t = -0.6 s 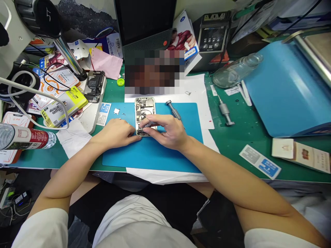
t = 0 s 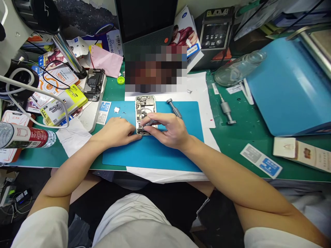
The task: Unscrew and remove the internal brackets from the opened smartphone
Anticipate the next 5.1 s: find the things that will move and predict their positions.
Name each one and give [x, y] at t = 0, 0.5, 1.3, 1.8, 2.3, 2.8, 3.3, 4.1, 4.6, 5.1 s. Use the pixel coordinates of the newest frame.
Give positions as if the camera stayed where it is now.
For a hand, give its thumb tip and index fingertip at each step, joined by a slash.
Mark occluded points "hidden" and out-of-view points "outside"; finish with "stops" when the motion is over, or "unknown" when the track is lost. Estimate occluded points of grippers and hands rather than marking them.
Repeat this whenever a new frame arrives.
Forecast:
gray precision screwdriver: [148, 123] [148, 124] [146, 126] [145, 126] [145, 126] [144, 126] [145, 126] [144, 126] [146, 122] [154, 117]
left hand: [140, 136]/[127, 137] [140, 136]/[127, 137] [139, 135]/[129, 137] [139, 135]/[128, 137] [139, 135]/[128, 137] [139, 135]/[128, 137] [139, 135]/[128, 138] [139, 136]/[127, 138] [140, 136]/[127, 138] [138, 130]/[135, 129]
right hand: [145, 130]/[143, 117] [143, 130]/[139, 124] [143, 132]/[139, 126] [144, 132]/[142, 123] [143, 132]/[141, 121] [145, 131]/[141, 120] [144, 132]/[140, 121] [147, 130]/[140, 120] [146, 128]/[147, 113] [149, 125]/[157, 108]

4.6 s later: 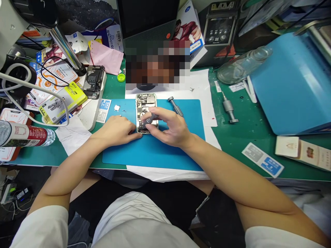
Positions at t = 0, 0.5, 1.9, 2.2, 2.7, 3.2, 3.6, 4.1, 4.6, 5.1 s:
gray precision screwdriver: [147, 120] [156, 115] [176, 104] [174, 103] [174, 110] [179, 108] stops
dark gray precision screwdriver: [177, 110] [177, 110] [177, 110] [177, 109] [178, 108] [178, 107] [179, 100] [183, 91] [192, 84] [179, 96]
left hand: [140, 135]/[127, 136] [138, 129]/[135, 127] [127, 117]/[125, 119] [128, 119]/[126, 121] [131, 121]/[129, 123] [137, 128]/[128, 130] [137, 136]/[127, 133] [146, 140]/[130, 140] [144, 137]/[129, 138] [145, 159]/[143, 144]
right hand: [147, 127]/[148, 111] [150, 124]/[159, 105] [163, 108]/[166, 91] [166, 104]/[160, 95] [169, 104]/[165, 100] [174, 104]/[174, 101] [180, 101]/[175, 89] [181, 96]/[173, 86] [186, 92]/[179, 80] [173, 97]/[167, 90]

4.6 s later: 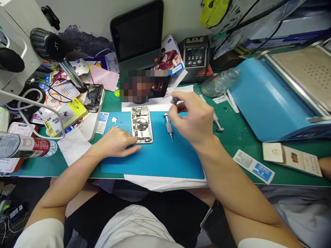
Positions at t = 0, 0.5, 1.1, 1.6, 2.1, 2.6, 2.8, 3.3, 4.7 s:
dark gray precision screwdriver: [176, 101] [165, 111] [149, 123] [146, 129] stops
left hand: [140, 147]/[126, 148] [141, 168]/[139, 154] [145, 163]/[135, 143] [145, 161]/[136, 143] stops
right hand: [173, 107]/[166, 97] [162, 111]/[157, 106] [147, 126]/[151, 109] [142, 133]/[145, 118] [142, 135]/[143, 120] [144, 135]/[143, 124] [145, 134]/[144, 121] [143, 135]/[141, 123] [144, 136]/[144, 122]

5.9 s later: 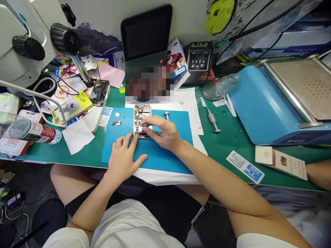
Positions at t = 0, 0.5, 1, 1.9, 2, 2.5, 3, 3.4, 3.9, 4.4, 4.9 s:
left hand: [145, 154]/[138, 135] [145, 154]/[138, 135] [145, 154]/[137, 135] [145, 154]/[137, 135] [145, 154]/[137, 135] [145, 154]/[138, 135] [146, 154]/[137, 134] [145, 154]/[138, 136] [144, 154]/[139, 138] [141, 152]/[138, 137] [132, 144]/[127, 133]
right hand: [144, 130]/[143, 119] [145, 131]/[143, 122] [146, 128]/[143, 118] [145, 129]/[142, 117] [149, 128]/[143, 116] [148, 127]/[144, 114] [145, 128]/[144, 112] [145, 128]/[149, 112] [143, 132]/[145, 116] [145, 129]/[149, 113] [146, 127]/[151, 111]

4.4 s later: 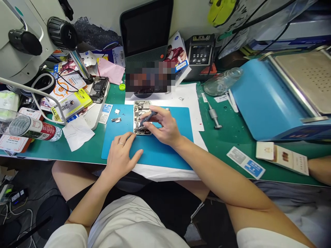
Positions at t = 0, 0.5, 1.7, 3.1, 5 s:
dark gray precision screwdriver: [147, 119] [148, 117] [145, 119] [138, 121] [141, 121]
left hand: [141, 149]/[137, 134] [131, 141]/[127, 130] [132, 143]/[130, 133] [139, 147]/[136, 133] unknown
right hand: [144, 126]/[148, 109] [145, 123]/[150, 107] [143, 125]/[144, 110] [136, 123]/[133, 112] [136, 125]/[133, 113]

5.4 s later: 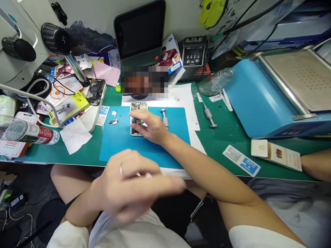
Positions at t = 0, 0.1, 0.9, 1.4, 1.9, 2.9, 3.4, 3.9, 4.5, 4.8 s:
left hand: [143, 176]/[156, 169] [139, 159]/[148, 154] [136, 146]/[134, 135] stops

